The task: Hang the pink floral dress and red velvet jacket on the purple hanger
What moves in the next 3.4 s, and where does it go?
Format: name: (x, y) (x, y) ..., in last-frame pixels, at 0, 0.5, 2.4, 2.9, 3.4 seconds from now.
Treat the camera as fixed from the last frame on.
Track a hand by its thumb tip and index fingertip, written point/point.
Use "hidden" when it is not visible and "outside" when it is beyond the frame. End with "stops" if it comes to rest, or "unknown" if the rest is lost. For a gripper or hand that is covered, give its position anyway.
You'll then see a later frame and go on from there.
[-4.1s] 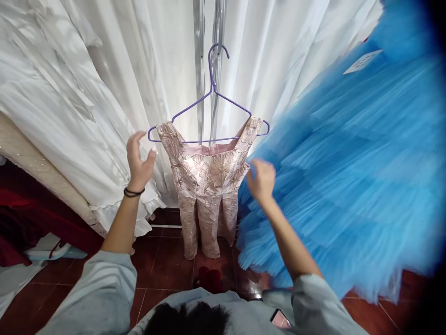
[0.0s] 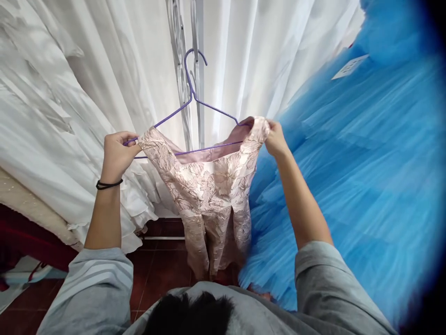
pink floral dress: (213, 195) (196, 197) (190, 202) stops
red velvet jacket: hidden hidden (213, 243) (173, 243) (158, 224)
left hand: (151, 143)/(142, 139) (137, 123)/(135, 129) (189, 243)/(187, 242) unknown
right hand: (251, 123)/(252, 126) (243, 137)/(248, 142) (232, 230)/(231, 228) (221, 220)/(228, 192) (156, 247)/(155, 242)

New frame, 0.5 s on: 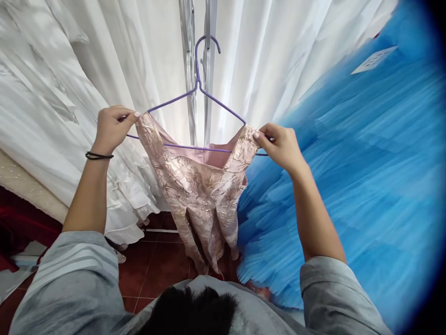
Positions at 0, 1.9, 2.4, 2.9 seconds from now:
red velvet jacket: hidden (216, 239) (177, 238) (162, 218)
left hand: (143, 114)/(141, 121) (192, 238)/(190, 236) unknown
right hand: (253, 132)/(258, 138) (235, 227)/(235, 226) (226, 218)/(235, 189) (161, 242)/(159, 237)

